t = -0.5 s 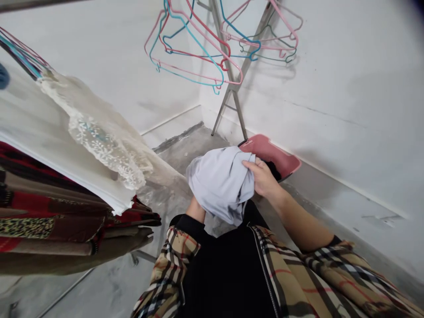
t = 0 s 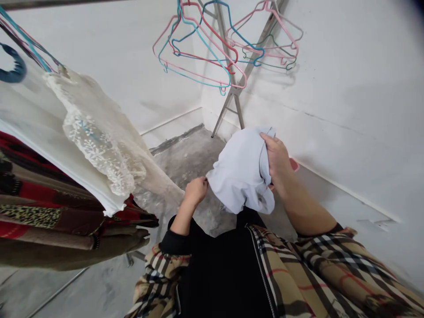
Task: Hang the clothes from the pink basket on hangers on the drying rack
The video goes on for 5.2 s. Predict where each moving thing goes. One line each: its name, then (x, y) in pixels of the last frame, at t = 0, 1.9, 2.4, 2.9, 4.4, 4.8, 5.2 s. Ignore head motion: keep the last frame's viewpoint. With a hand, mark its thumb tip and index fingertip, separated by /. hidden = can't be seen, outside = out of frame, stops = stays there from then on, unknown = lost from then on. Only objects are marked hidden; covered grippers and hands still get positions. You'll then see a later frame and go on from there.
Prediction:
light lavender-gray garment: (242, 172) (237, 184) (243, 177) (240, 182) (192, 198) (195, 193) (198, 189)
turquoise plastic hanger: (192, 55) (192, 55) (192, 55) (192, 55) (199, 77) (238, 184) (252, 193)
left hand: (212, 176)/(212, 180) (216, 157)/(219, 159) (231, 184)/(214, 166) (224, 180)/(221, 167) (181, 168)/(186, 171) unknown

